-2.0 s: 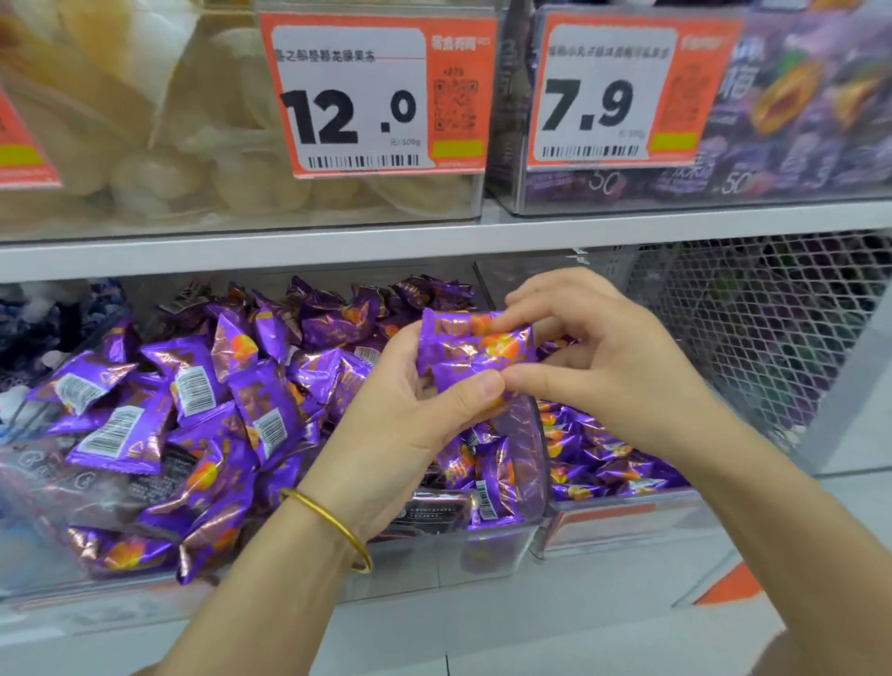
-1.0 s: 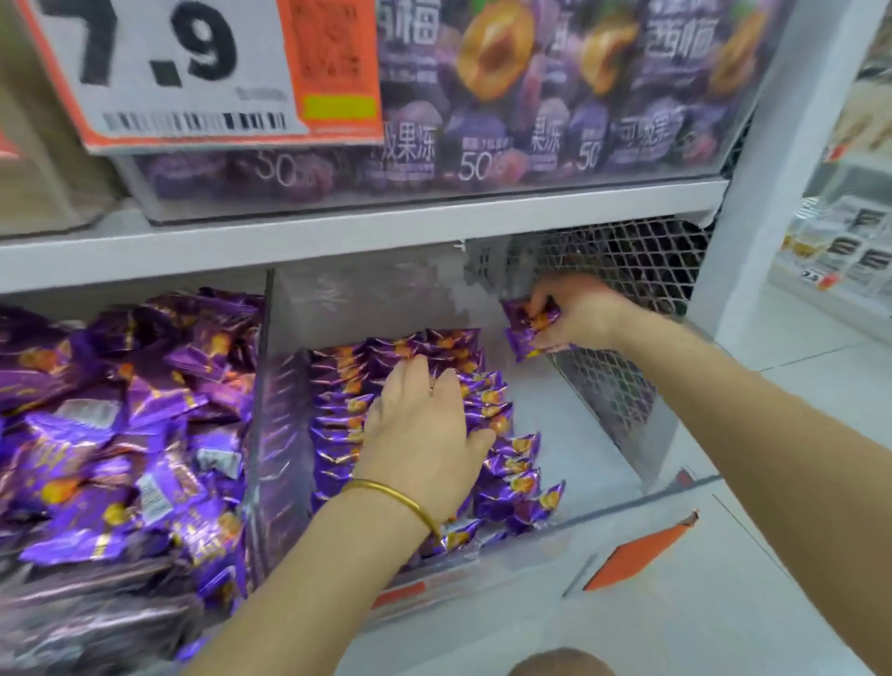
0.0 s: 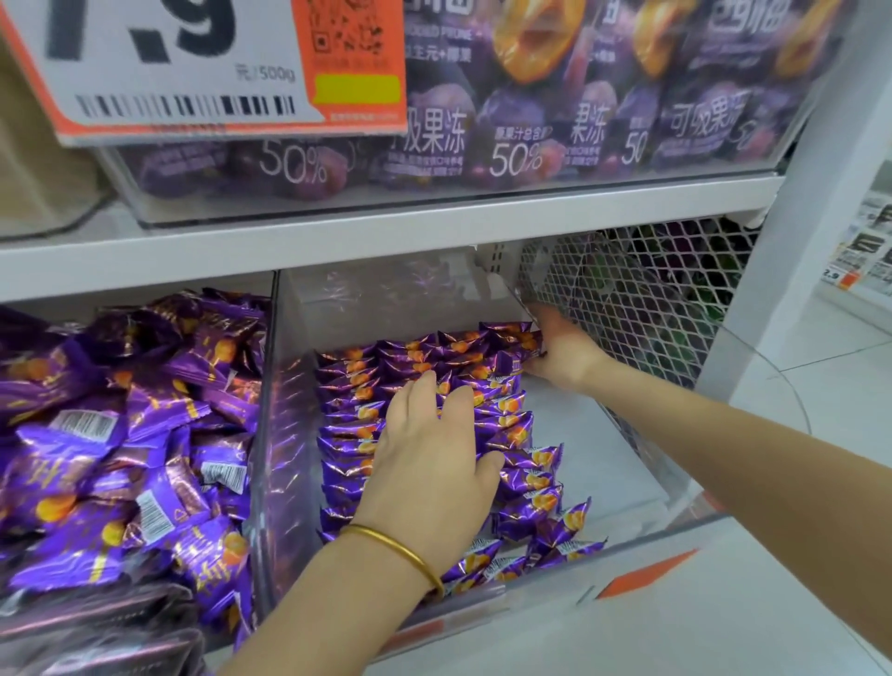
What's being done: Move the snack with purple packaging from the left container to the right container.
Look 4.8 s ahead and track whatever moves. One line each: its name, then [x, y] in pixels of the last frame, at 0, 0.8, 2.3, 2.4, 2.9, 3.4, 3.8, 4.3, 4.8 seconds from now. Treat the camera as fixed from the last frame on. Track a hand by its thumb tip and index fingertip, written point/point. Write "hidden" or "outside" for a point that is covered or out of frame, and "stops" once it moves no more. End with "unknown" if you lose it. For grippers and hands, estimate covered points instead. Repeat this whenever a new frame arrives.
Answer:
bunch of purple snack packets: hidden hidden [116, 492] [134, 489] [151, 436] [104, 442] [44, 473] [135, 434] [188, 426]
left hand: [497, 429]/[470, 360] [280, 380]/[278, 269] [170, 564]/[98, 378] [153, 576]/[103, 387] [78, 466]/[108, 395] [124, 492]/[82, 417] [14, 491]/[66, 422] [37, 521]/[18, 431] [104, 500]/[122, 485]
right hand: [516, 360]/[529, 301] [297, 398]/[311, 332] [165, 550]/[70, 502] [175, 525]/[123, 497] [201, 463]/[131, 449] [116, 479]/[110, 403] [71, 501]/[46, 444] [145, 447]/[118, 393] [191, 450]/[208, 358]

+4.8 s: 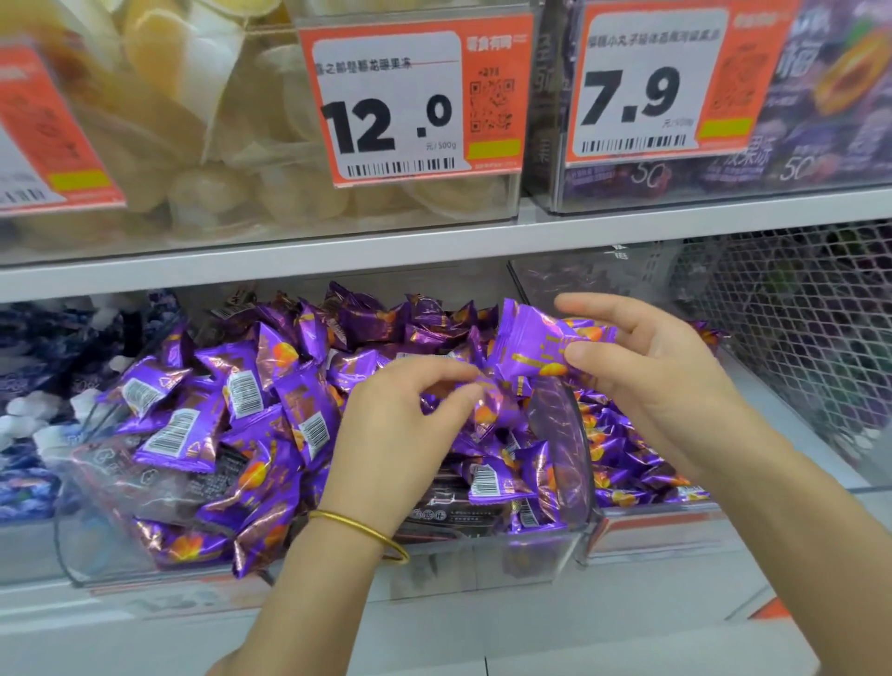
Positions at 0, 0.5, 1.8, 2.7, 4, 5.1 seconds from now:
bunch of purple snack packets: [546, 344] [572, 365] [748, 364] [716, 369] [714, 359] [714, 359]
bunch of purple snack packets: hidden hidden hidden hidden [463, 373] [516, 329]
left hand: [488, 388]/[493, 382] [542, 364]/[538, 322] [633, 359]/[646, 347] [634, 361]/[648, 354] [428, 360]/[430, 367] [506, 340]/[490, 294]
right hand: [561, 356]/[553, 304] [618, 391]/[564, 340] [744, 368]/[742, 352] [725, 390]/[735, 334] [510, 355]/[491, 318] [519, 343]/[513, 304]

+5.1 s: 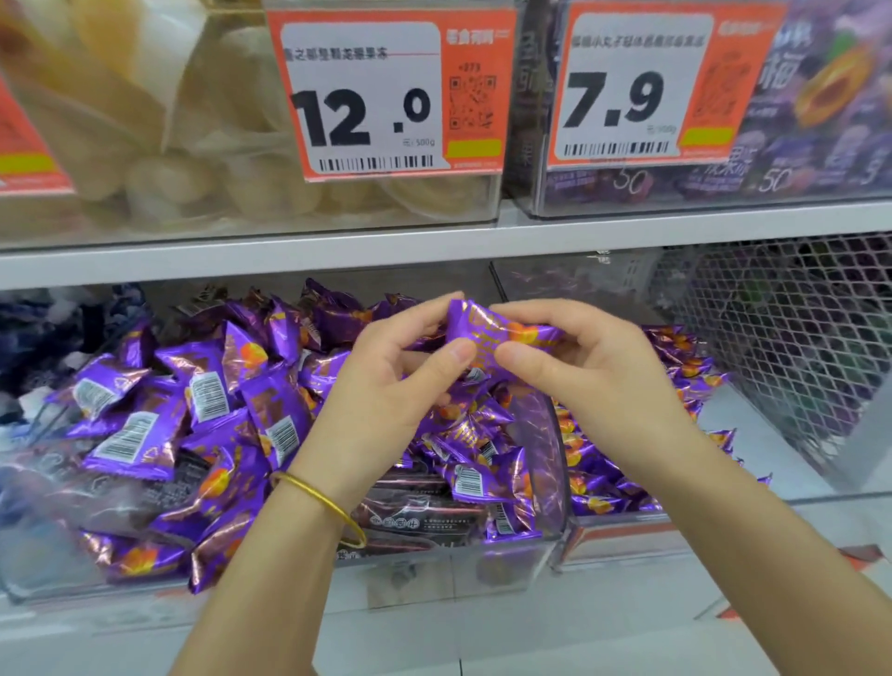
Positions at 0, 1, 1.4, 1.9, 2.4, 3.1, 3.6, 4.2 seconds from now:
bunch of purple snack packets: [495, 334] [529, 338] [551, 371] [684, 354] [753, 395] [729, 401] [721, 402] [731, 408]
left hand: [483, 346]/[469, 298] [529, 374]/[513, 316] [567, 418]/[553, 354] [683, 401]/[677, 322] [625, 365]/[634, 336] [625, 366]/[640, 343] [626, 367]/[642, 346] [607, 351]/[629, 322]
right hand: [497, 349]/[492, 309] [529, 364]/[526, 318] [563, 437]/[546, 355] [683, 393]/[699, 347] [766, 415]/[757, 387] [725, 432]/[714, 382] [719, 437]/[700, 379] [729, 388]/[735, 343]

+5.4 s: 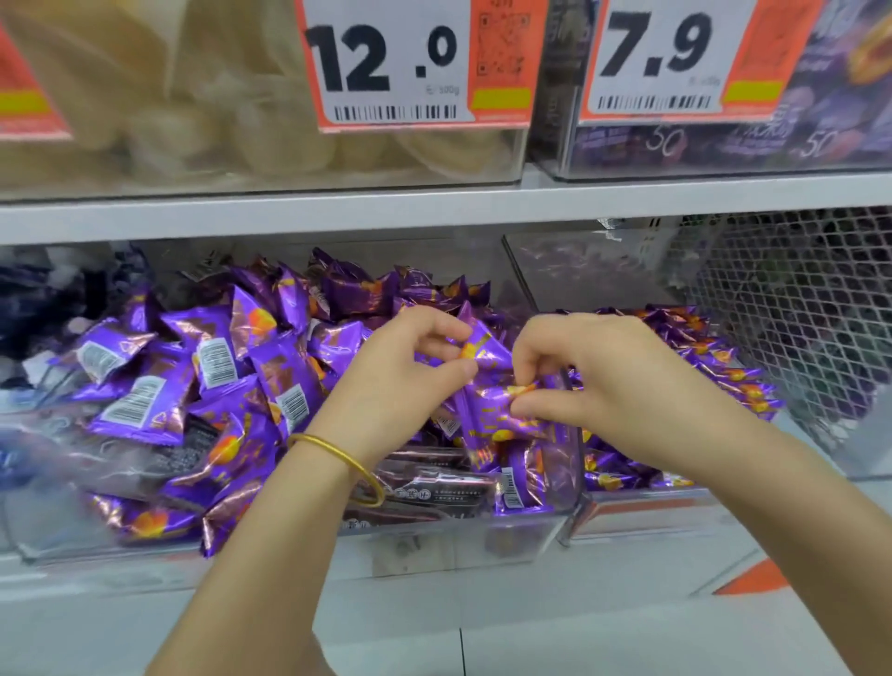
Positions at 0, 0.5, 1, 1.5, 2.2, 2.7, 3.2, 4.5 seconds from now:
bunch of purple snack packets: [493, 390] [505, 357] [584, 329] [591, 326] [577, 348] [885, 342] [799, 422] [787, 429]
left hand: [480, 359]/[481, 327] [504, 381]/[495, 306] [537, 446]/[540, 402] [503, 407]/[502, 394] [556, 364]/[551, 295] [782, 357]/[771, 278] [719, 433]/[706, 429] [753, 389]/[769, 360]
right hand: [502, 409]/[518, 388] [499, 392]/[485, 311] [566, 359]/[560, 299] [577, 356]/[565, 296] [568, 393]/[558, 324] [867, 382]/[867, 329] [805, 451]/[768, 401] [794, 440]/[797, 373]

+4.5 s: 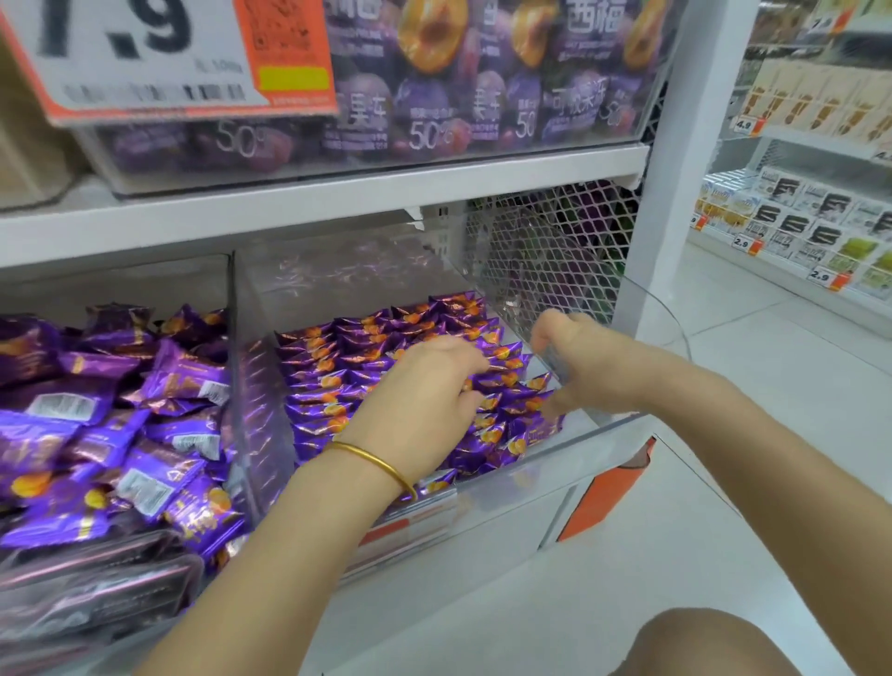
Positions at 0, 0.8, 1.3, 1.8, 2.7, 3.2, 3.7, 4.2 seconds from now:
bunch of purple snack packets: hidden hidden [216, 390] [159, 335] [173, 357] [168, 348] [181, 349] [129, 385]
left hand: [478, 378]/[493, 345] [234, 432]/[241, 356] [219, 400]/[230, 360] [139, 359]/[139, 314] [126, 375]/[158, 390] [195, 496]/[213, 432] [90, 380]/[94, 371] [135, 407]/[129, 341]
right hand: [535, 413]/[532, 348] [258, 340]/[224, 311] [264, 348]/[235, 321] [188, 360]/[216, 355] [177, 387]/[164, 355] [177, 386]/[177, 339] [190, 391]/[174, 328] [143, 440]/[87, 355]

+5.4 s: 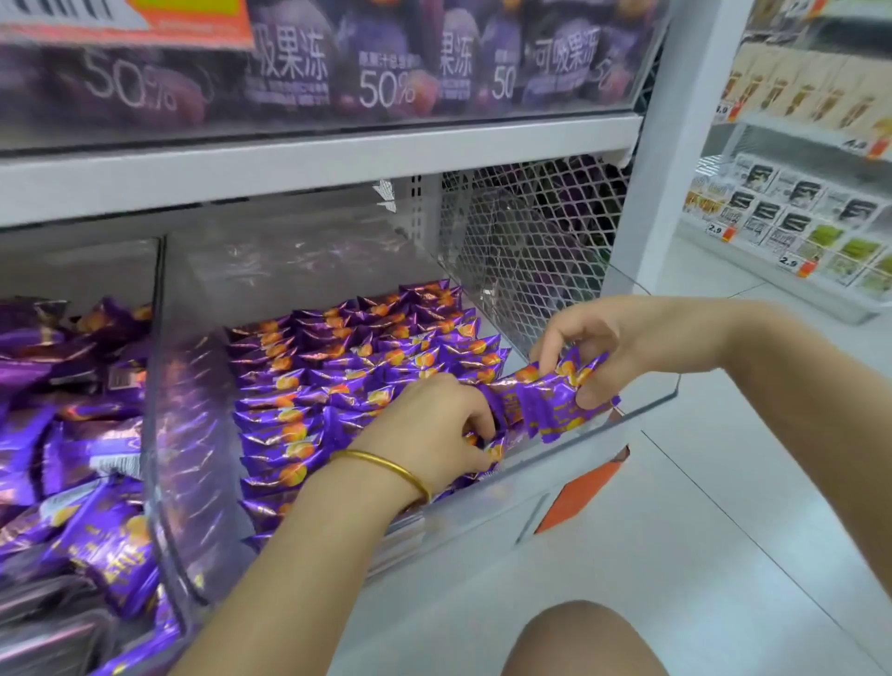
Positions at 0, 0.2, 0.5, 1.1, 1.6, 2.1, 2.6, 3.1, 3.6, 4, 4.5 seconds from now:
bunch of purple snack packets: [569, 390] [574, 405] [557, 411] [531, 416] [533, 421] [530, 419] stops
left hand: [496, 442]/[503, 416] [492, 448]/[502, 417] [489, 449]/[499, 417] [506, 435]/[534, 407] [504, 433]/[539, 405] [505, 423]/[544, 402] [506, 419]/[545, 399] [503, 425]/[541, 403] [508, 430]/[542, 411] [496, 426]/[540, 411] [493, 418]/[523, 403]
right hand: [576, 415]/[545, 381] [588, 409]/[555, 389] [564, 430]/[521, 386] [553, 441]/[509, 385] [551, 440]/[552, 428] [529, 438]/[566, 426] [545, 426]/[563, 417] [550, 426]/[550, 415] [544, 423]/[545, 416] [543, 440]/[543, 418] [538, 450]/[550, 420]

